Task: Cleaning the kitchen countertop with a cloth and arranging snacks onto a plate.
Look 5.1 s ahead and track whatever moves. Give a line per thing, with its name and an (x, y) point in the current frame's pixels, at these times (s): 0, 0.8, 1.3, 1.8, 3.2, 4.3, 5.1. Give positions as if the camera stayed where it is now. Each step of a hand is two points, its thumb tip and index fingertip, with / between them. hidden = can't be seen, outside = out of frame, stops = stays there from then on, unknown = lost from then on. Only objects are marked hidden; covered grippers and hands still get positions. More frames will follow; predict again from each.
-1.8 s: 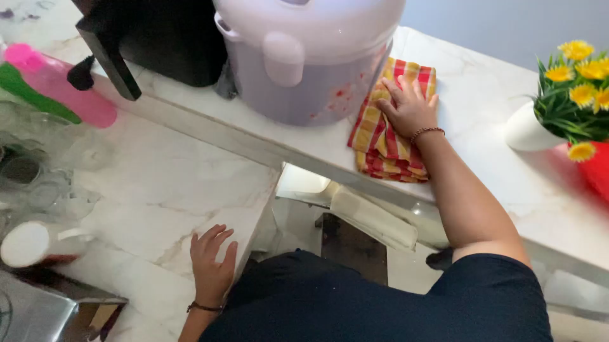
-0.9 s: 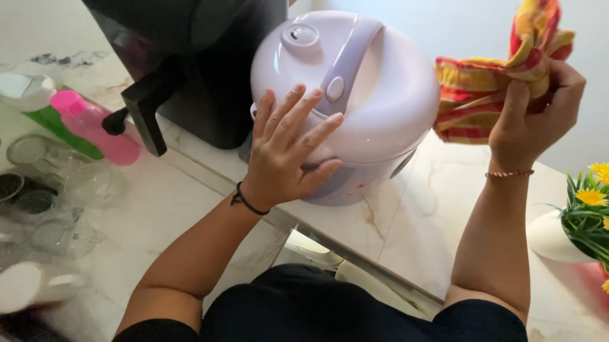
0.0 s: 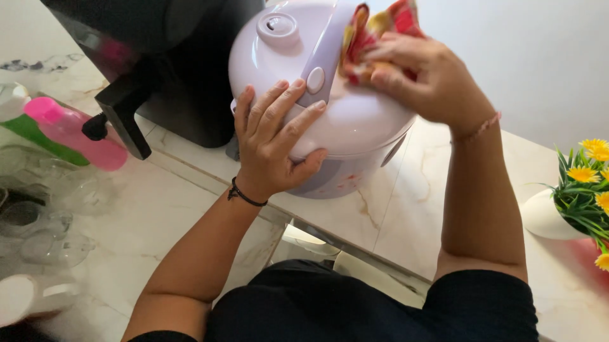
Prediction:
red and yellow checked cloth: (381, 43) (338, 27) (362, 71) (363, 59) (433, 130) (442, 258) (373, 229)
left hand: (326, 146)/(319, 104) (321, 144)/(319, 104) (321, 145)/(317, 102) (321, 142)/(319, 102) (314, 147)/(303, 102) (265, 275)/(255, 244) (242, 309)/(239, 279)
right hand: (374, 75)/(368, 58) (329, 31)/(319, 10) (334, 86)/(348, 34) (333, 77)/(355, 58) (410, 111)/(424, 94) (423, 246)/(434, 217) (337, 234)/(358, 215)

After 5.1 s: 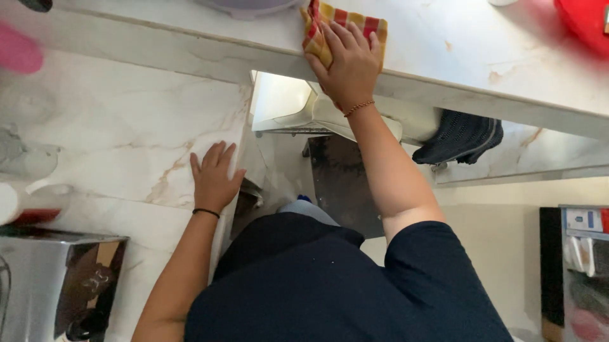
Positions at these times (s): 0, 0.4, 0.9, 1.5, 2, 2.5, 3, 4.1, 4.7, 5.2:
red and yellow checked cloth: (344, 36) (346, 48) (198, 103) (99, 72) (152, 86) (180, 253) (172, 341) outside outside outside
left hand: (242, 171)/(230, 146) (246, 171)/(234, 147) (245, 154)/(204, 130) (239, 154)/(202, 134) (192, 301)/(170, 304) outside outside outside outside outside
right hand: (310, 55)/(326, 25) (323, 70)/(320, 52) (196, 136)/(178, 109) (80, 94)/(67, 66) (141, 113)/(126, 83) (178, 277)/(163, 267) outside (199, 223)/(170, 222) (198, 228)/(172, 225) (198, 232)/(177, 228)

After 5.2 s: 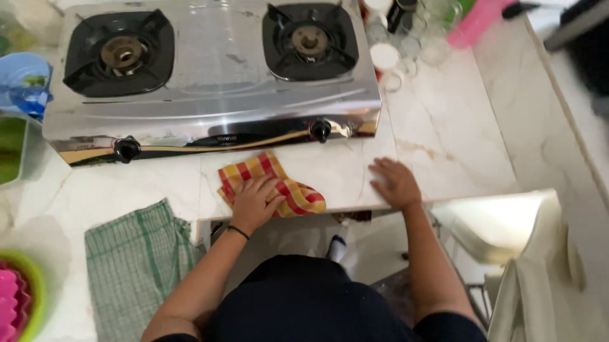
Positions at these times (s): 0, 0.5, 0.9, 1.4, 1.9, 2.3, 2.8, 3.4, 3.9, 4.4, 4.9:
red and yellow checked cloth: (266, 187) (232, 191) (233, 188) (245, 192) (260, 202) (247, 191) (235, 183) (230, 183) (235, 181) (239, 182) (253, 189)
left hand: (283, 197)/(276, 179) (250, 198)/(242, 180) (255, 194)/(245, 175) (264, 201)/(256, 179) (278, 218)/(269, 191) (269, 199)/(255, 176) (256, 190)/(242, 168) (251, 185)/(234, 163) (254, 186)/(241, 164) (257, 186)/(244, 164) (272, 200)/(262, 175)

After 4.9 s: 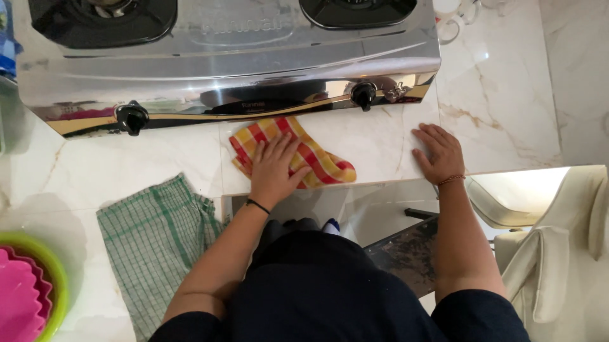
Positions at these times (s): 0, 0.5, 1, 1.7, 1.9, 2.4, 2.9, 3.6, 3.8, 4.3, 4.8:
red and yellow checked cloth: (287, 154) (287, 153) (289, 149) (308, 157) (292, 149) (340, 165) (333, 158) (409, 177) (384, 169) (387, 167) (344, 158)
left hand: (310, 167)/(297, 138) (309, 167)/(296, 139) (312, 162)/(297, 133) (330, 177)/(321, 146) (313, 161)/(300, 132) (359, 186)/(350, 156) (335, 147)/(312, 113) (415, 153)/(413, 146) (410, 150)/(412, 141) (368, 143)/(364, 139) (366, 168)/(344, 138)
right hand: (415, 150)/(415, 132) (416, 150)/(415, 132) (415, 149)/(415, 131) (419, 150)/(419, 130) (420, 151)/(420, 131) (420, 149)/(422, 131) (424, 145)/(426, 130) (422, 154)/(411, 126) (401, 169)/(387, 168) (401, 154)/(396, 151) (401, 166)/(399, 143)

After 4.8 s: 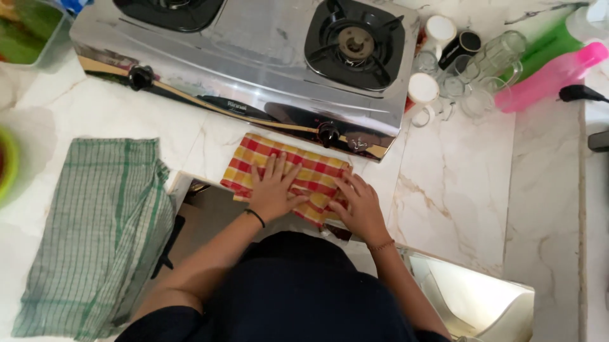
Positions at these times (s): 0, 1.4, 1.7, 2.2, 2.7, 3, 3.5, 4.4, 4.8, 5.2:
red and yellow checked cloth: (287, 178) (272, 158) (312, 176) (313, 175) (298, 167) (302, 174) (307, 176) (310, 170) (300, 165) (310, 172)
left hand: (306, 198)/(298, 164) (298, 176)/(281, 145) (329, 203)/(324, 167) (337, 203)/(328, 167) (322, 188)/(306, 154) (317, 195)/(310, 162) (324, 202)/(318, 167) (330, 196)/(325, 161) (319, 185)/(310, 151) (328, 197)/(322, 161)
right hand: (331, 203)/(335, 180) (351, 212)/(360, 190) (352, 211)/(365, 197) (354, 212)/(363, 192) (354, 211)/(364, 190) (355, 216)/(366, 192) (353, 211)/(371, 185) (353, 211)/(367, 187) (354, 210)/(365, 188) (353, 211)/(370, 184)

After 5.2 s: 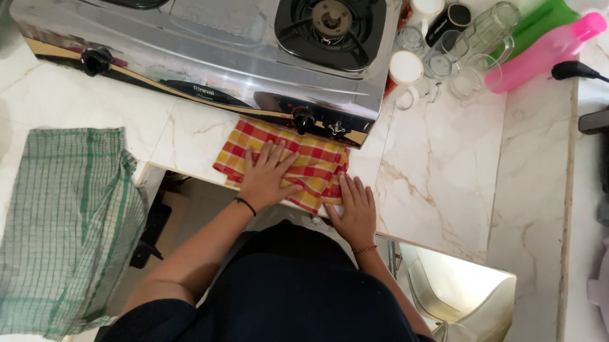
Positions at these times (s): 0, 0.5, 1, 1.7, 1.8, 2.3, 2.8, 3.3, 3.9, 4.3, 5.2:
red and yellow checked cloth: (283, 163) (283, 163) (284, 161) (284, 161) (287, 164) (288, 162) (308, 177) (312, 175) (411, 189) (398, 192) (412, 164)
left hand: (301, 189)/(295, 152) (304, 189)/(298, 153) (305, 188)/(297, 153) (305, 187)/(297, 150) (308, 192)/(300, 155) (309, 184)/(300, 147) (281, 175)/(272, 145) (279, 180)/(269, 152) (281, 177)/(273, 156) (281, 177)/(274, 158) (281, 175)/(274, 161)
right hand: (327, 203)/(344, 175) (328, 203)/(342, 176) (327, 202)/(342, 176) (328, 203)/(341, 176) (329, 203)/(342, 177) (327, 204)/(341, 177) (341, 209)/(359, 183) (291, 196)/(293, 164) (388, 194)/(409, 174) (370, 198)/(396, 178) (383, 165)/(413, 150)

